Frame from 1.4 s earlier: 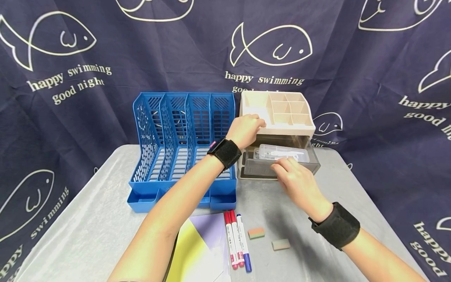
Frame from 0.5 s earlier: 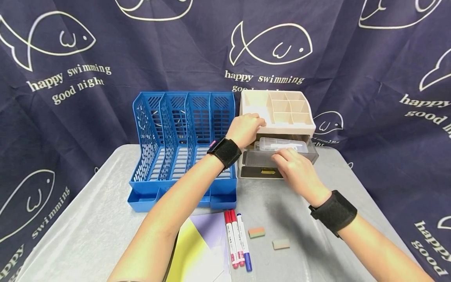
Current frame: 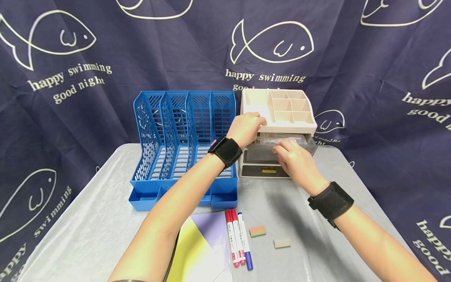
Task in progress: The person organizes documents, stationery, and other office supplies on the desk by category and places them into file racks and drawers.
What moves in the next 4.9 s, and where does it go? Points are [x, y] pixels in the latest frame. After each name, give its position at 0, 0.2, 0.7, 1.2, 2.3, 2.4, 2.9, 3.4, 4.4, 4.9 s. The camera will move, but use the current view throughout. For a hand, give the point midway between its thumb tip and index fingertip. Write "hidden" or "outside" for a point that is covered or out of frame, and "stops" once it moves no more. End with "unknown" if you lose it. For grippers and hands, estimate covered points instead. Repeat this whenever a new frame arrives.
right hand: [276, 152] [276, 150] [273, 143] [273, 141] [273, 156] [272, 157] stops

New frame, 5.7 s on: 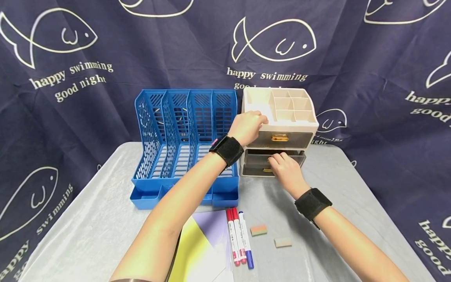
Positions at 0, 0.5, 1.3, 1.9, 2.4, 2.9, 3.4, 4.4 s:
right hand: [271, 162] [271, 166] [272, 174] [273, 178] [273, 180] [273, 180] [273, 185] [273, 243]

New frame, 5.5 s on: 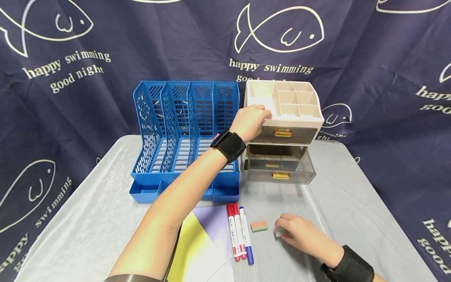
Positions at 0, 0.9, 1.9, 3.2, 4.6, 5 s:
pale whitish eraser: [280, 233] [285, 207] [284, 160] [282, 164] stops
right hand: [280, 237] [283, 210] [282, 161] [279, 167] [282, 163] [279, 166]

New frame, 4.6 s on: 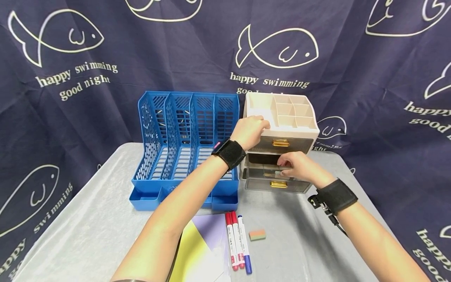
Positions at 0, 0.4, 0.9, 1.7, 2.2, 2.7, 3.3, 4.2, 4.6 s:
orange and green eraser: [257, 235] [257, 235] [257, 235] [257, 235] [257, 235] [256, 234] [256, 232] [261, 216] [263, 203]
right hand: [280, 171] [277, 173] [270, 187] [259, 225] [253, 234] [254, 240] [254, 239] [258, 223] [259, 208]

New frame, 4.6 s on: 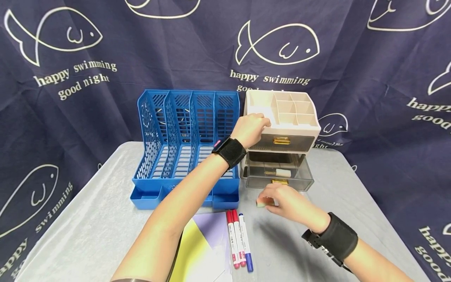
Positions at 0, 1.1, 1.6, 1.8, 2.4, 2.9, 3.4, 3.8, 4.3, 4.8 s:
orange and green eraser: [264, 202] [264, 169] stops
right hand: [260, 207] [261, 172] [258, 169] [259, 170] [260, 172] [261, 173] [265, 167] [270, 168] [272, 178] [274, 185]

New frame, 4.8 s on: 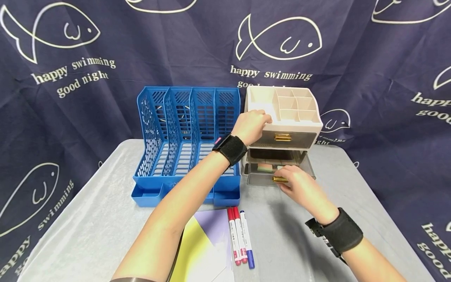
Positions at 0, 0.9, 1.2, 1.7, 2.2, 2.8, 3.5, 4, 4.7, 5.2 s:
smoky transparent middle drawer with gold handle: [281, 168] [281, 169] [281, 169] [280, 166] [279, 163] [277, 158] stops
right hand: [276, 182] [277, 182] [277, 181] [279, 178] [279, 170] [275, 161] [273, 159] [275, 168] [269, 171] [269, 173]

